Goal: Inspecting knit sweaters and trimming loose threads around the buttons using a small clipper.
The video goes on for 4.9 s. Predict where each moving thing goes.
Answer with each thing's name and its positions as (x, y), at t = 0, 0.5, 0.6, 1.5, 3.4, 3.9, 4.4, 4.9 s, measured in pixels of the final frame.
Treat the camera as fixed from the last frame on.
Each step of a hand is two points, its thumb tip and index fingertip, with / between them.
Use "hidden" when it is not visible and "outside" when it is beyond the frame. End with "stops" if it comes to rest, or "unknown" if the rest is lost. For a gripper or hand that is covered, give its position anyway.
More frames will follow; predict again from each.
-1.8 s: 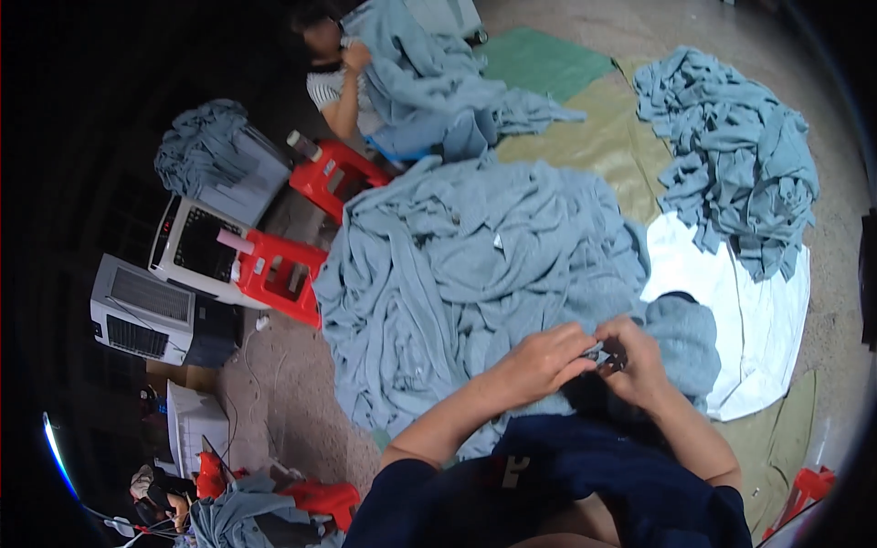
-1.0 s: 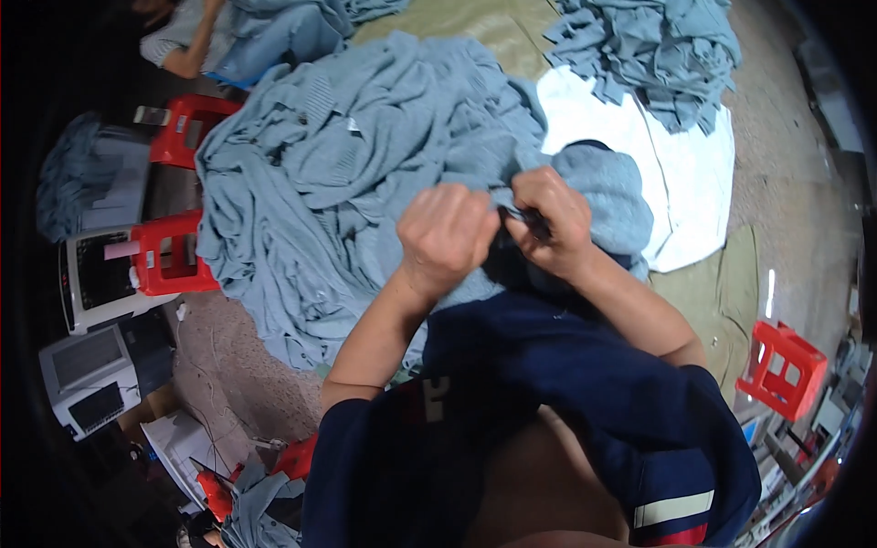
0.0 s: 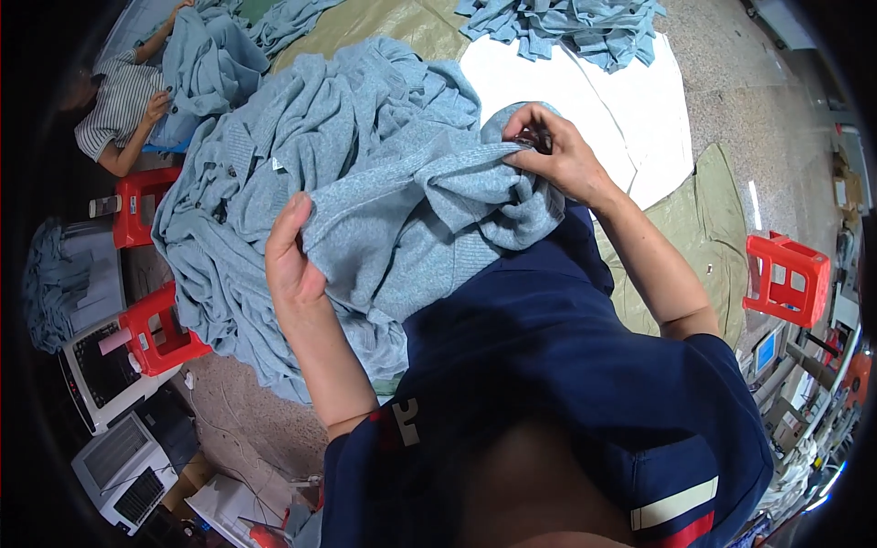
light blue knit cardigan: (432, 212) (420, 218) (438, 225) (414, 205) (429, 226) (444, 210) (448, 210) (455, 211)
small black thread clipper: (536, 138) (600, 114) (583, 128) (466, 232) (509, 195) (446, 232) (455, 199) (556, 156)
left hand: (291, 202)/(307, 191) (251, 231)/(267, 214) (273, 216)/(286, 200) (424, 221)/(402, 195) (373, 211)/(368, 207) (424, 240)/(404, 211) (411, 231)/(396, 227) (383, 266)/(367, 260)
right hand: (512, 165)/(509, 140) (531, 163)/(511, 137) (520, 176)/(490, 148) (448, 212)/(436, 207) (475, 187)/(464, 173) (425, 224)/(423, 210) (436, 226)/(436, 207) (540, 173)/(519, 162)

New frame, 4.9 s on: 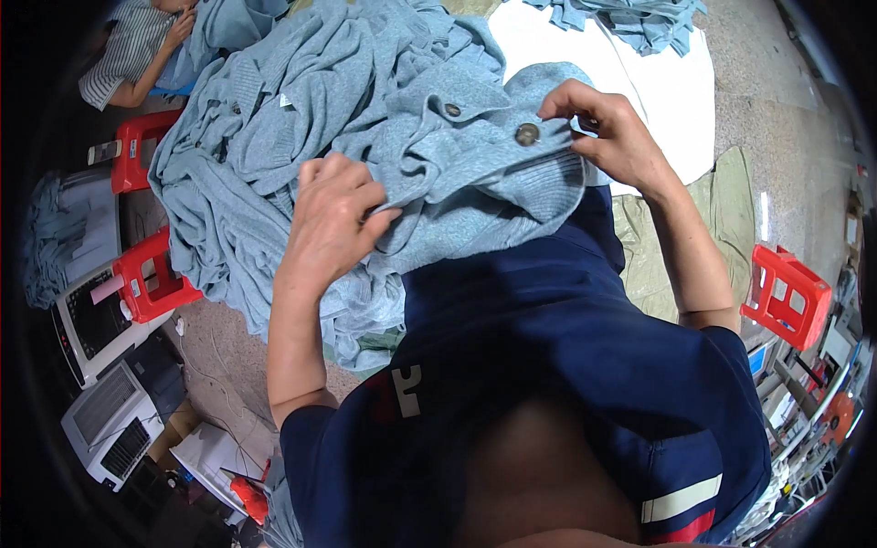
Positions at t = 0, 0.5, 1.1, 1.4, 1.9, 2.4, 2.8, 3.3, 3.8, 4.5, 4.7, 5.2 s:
light blue knit cardigan: (473, 164) (473, 169) (496, 148) (502, 146) (506, 148) (508, 147) (511, 146) (498, 144) (494, 161) (460, 171) (458, 155) (458, 158)
small black thread clipper: (586, 123) (590, 151) (570, 176) (583, 151) (556, 179) (558, 181) (573, 180) (547, 197) (635, 171) (544, 170) (477, 212) (475, 174)
left hand: (388, 216)/(372, 208) (343, 220)/(335, 210) (497, 191)/(502, 159) (496, 187)/(505, 184) (503, 188)/(511, 186) (506, 185)/(515, 187) (508, 187)/(515, 189) (495, 198)/(503, 182) (410, 180)/(401, 157) (400, 158)/(403, 169) (405, 155)/(416, 153) (435, 197)/(417, 168)
right hand: (567, 138)/(548, 123) (568, 157)/(557, 144) (547, 176)/(539, 160) (587, 145)/(559, 133) (549, 189)/(558, 174) (552, 189)/(562, 173) (551, 182)/(558, 170) (551, 197)/(542, 176) (622, 173)/(620, 144) (529, 158)/(515, 139) (465, 188)/(453, 176) (438, 190)/(444, 164)

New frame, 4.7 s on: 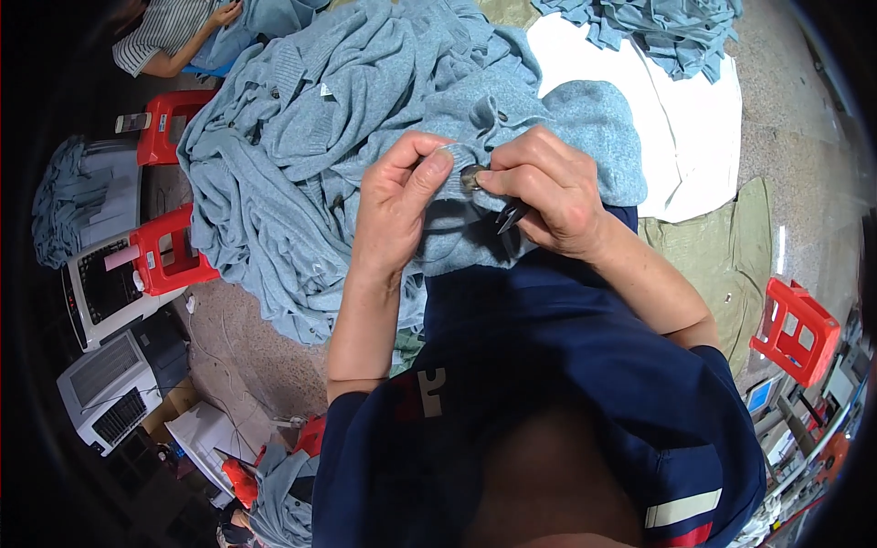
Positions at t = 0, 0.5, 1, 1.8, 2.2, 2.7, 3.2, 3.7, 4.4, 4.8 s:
light blue knit cardigan: (500, 158) (499, 161) (499, 161) (487, 156) (536, 148) outside outside outside outside hidden
light blue knit cardigan: hidden hidden hidden hidden hidden hidden (354, 107) (338, 86) (408, 137) (564, 138)
small black thread clipper: (511, 215) (511, 179) (512, 177) (514, 180) hidden hidden hidden (521, 118) (617, 127) (842, 245)
left hand: (446, 153)/(456, 153) (470, 197)/(456, 167) (483, 209)/(465, 173) (490, 203)/(458, 194) (459, 205)/(449, 196) (354, 180)/(352, 174) (348, 138)/(324, 129) (338, 98)/(332, 78) (464, 201)/(472, 173) (466, 244)/(477, 221)
right hand: (501, 191)/(492, 178) (474, 192)/(482, 166) (481, 205)/(492, 184) (487, 196)/(495, 178) (482, 222)/(465, 198) unknown

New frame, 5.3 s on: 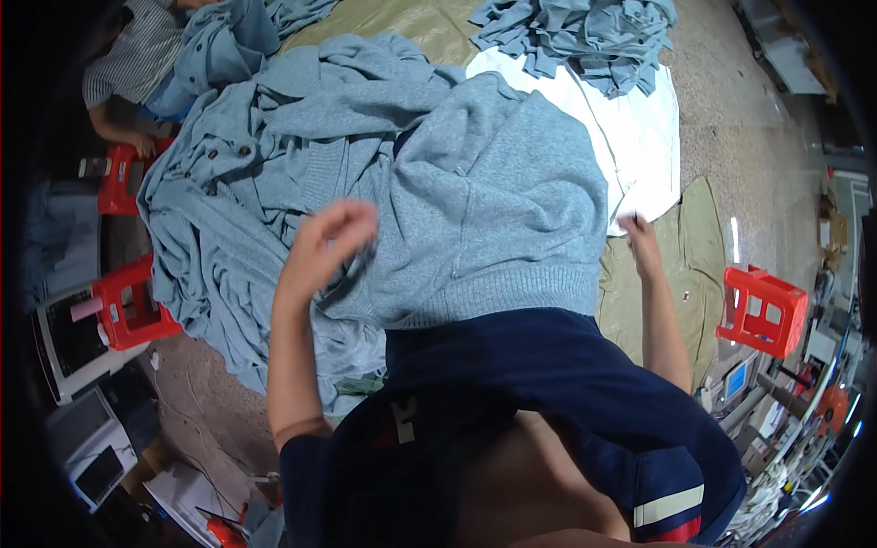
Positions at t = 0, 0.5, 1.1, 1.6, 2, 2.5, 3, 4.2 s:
light blue knit cardigan: (486, 205) (444, 183) (485, 213) (450, 329) (403, 256) (460, 213) (444, 219) (431, 211)
small black thread clipper: (636, 223) (707, 178) (608, 160) (482, 187) (579, 200) (624, 208) hidden (595, 238)
left hand: (374, 234)/(378, 217) (204, 212)/(198, 184) (450, 164)/(441, 148) (401, 489)/(402, 450) (151, 375)/(147, 323) (313, 246)/(312, 240) (267, 292)/(262, 306) (233, 249)/(220, 245)
right hand: (620, 221)/(617, 219) (678, 167)/(685, 158) (596, 160)/(590, 153) (486, 261)/(443, 252) (571, 168)/(559, 143) (616, 202)/(617, 195) (513, 96)/(495, 93) (604, 233)/(597, 214)

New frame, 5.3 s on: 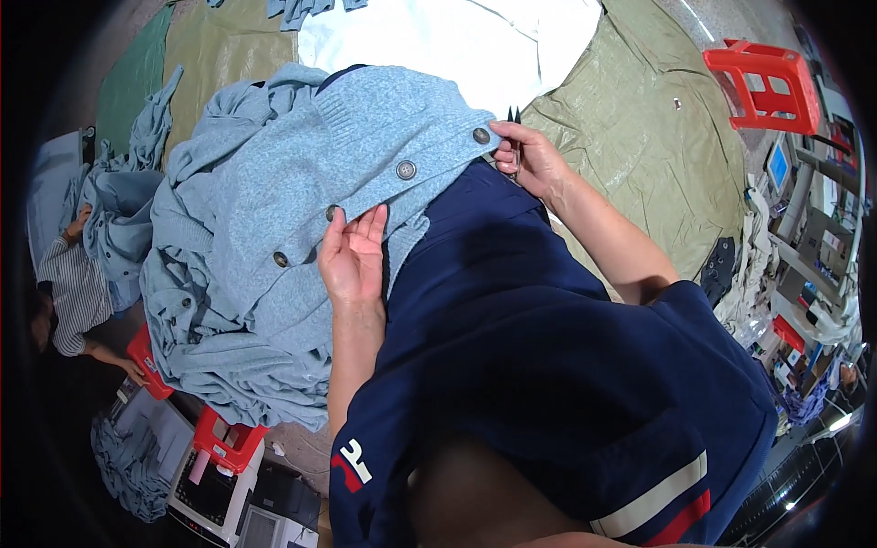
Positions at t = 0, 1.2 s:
light blue knit cardigan: (349, 178) (314, 202)
small black thread clipper: (514, 126) (445, 160)
left hand: (335, 211)/(346, 198) (406, 173)/(418, 176)
right hand: (490, 124)/(498, 133) (449, 164)/(453, 153)

